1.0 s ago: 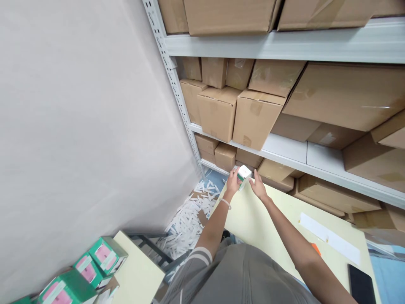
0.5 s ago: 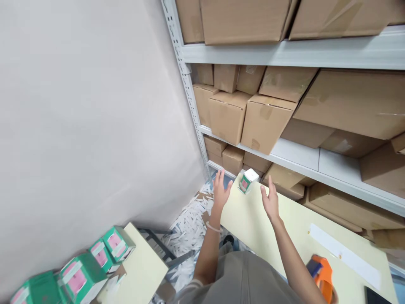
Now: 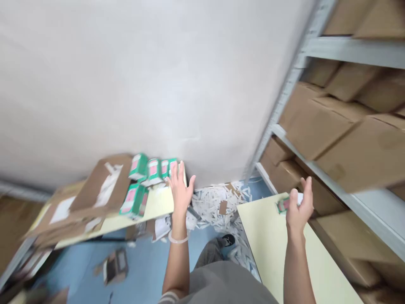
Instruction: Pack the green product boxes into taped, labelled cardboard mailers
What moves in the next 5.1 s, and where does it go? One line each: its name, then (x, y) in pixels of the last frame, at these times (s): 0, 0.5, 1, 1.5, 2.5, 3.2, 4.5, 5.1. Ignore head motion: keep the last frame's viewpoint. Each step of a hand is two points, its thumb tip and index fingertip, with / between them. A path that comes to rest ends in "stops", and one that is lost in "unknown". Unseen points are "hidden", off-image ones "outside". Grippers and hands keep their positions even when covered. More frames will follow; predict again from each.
brown cardboard mailer with white labels: (62, 211) (62, 211) (62, 211) (62, 211) (62, 211) (46, 178) outside outside
left hand: (194, 176)/(182, 163) outside unknown
right hand: (295, 191)/(311, 179) (187, 202)/(195, 181) (109, 231)/(124, 205) (44, 227)/(56, 205) (68, 230)/(45, 221) (10, 194)/(21, 190) outside outside

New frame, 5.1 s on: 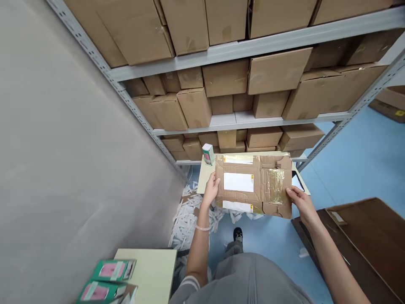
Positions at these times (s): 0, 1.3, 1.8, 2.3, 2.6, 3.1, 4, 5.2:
brown cardboard mailer with white labels: (253, 183) (238, 170) (243, 169) (242, 170) (241, 169) (242, 169) (241, 171) (233, 156)
left hand: (221, 179)/(220, 172) (224, 165)/(222, 166) (234, 169)/(226, 164) (234, 173)/(230, 168) (236, 177)/(230, 169) (229, 168)/(229, 168) (228, 170)/(225, 164) (221, 152)/(219, 150)
right hand: (286, 190)/(284, 189) (251, 161)/(253, 154) unknown

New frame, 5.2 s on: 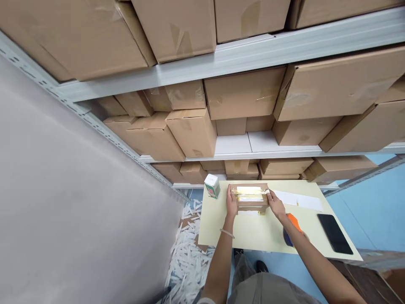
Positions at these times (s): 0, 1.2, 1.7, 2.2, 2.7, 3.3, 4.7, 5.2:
brown cardboard mailer with white labels: (249, 198) (254, 209) (255, 209) (255, 208) (256, 208) (256, 212) stops
orange and blue tape dispenser: (293, 230) (293, 230) (293, 230) (293, 230) (291, 210) (265, 202) (267, 201) (267, 199)
left hand: (232, 191)/(228, 185) (235, 201)/(234, 192) (255, 210)/(252, 197) (255, 209)/(253, 197) (254, 209)/(252, 197) (254, 210)/(255, 207) (257, 201)/(256, 199) (257, 202)/(254, 200)
right hand: (269, 193)/(267, 190) (273, 207)/(271, 202) (273, 206)/(271, 201) (292, 241)/(295, 236) (300, 217)/(298, 218) (270, 192)/(277, 201) (276, 194)/(277, 202) (274, 192)/(274, 200)

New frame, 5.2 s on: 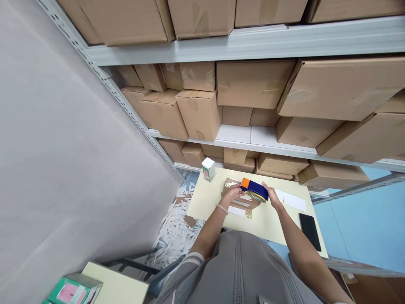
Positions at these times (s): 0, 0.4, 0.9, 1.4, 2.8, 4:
orange and blue tape dispenser: (255, 190) (253, 189) (253, 191) (252, 190) (250, 191) (264, 193)
left hand: (245, 189)/(243, 187) (237, 184)/(235, 185) (221, 178)/(217, 182) unknown
right hand: (262, 183)/(260, 191) (259, 182)/(262, 192) (260, 184)/(263, 193) (259, 184)/(263, 193) (254, 187)/(257, 195) (267, 193)/(273, 201)

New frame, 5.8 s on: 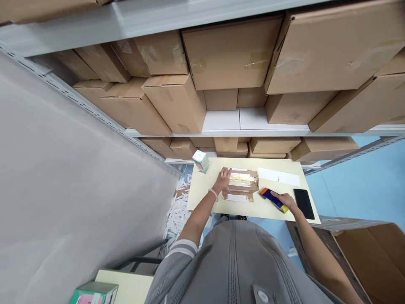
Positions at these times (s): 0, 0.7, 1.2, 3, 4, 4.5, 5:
brown cardboard mailer with white labels: (240, 184) (241, 184) (239, 184) (239, 173) (240, 191) (237, 193) (230, 194)
left hand: (229, 194)/(230, 169) (228, 194)/(231, 169) (228, 194)/(229, 168) (208, 170)/(219, 170) (216, 181)/(221, 180) (230, 197)/(216, 184) (218, 194)/(211, 190)
right hand: (271, 191)/(276, 203) (263, 184)/(265, 183) unknown

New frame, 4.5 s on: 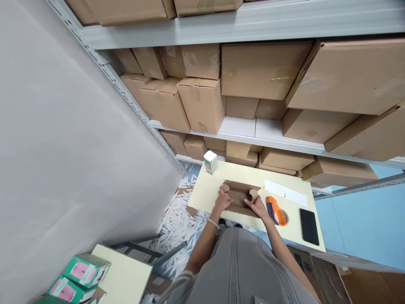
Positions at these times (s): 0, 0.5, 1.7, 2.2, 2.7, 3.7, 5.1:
brown cardboard mailer with white labels: (241, 198) (234, 198) outside outside outside outside outside
left hand: (233, 201)/(221, 186) (223, 195)/(216, 191) outside unknown
right hand: (245, 200)/(252, 197) (245, 197)/(247, 190) (121, 298)/(128, 283) (109, 297)/(117, 293) outside/(119, 297) outside/(121, 301) outside

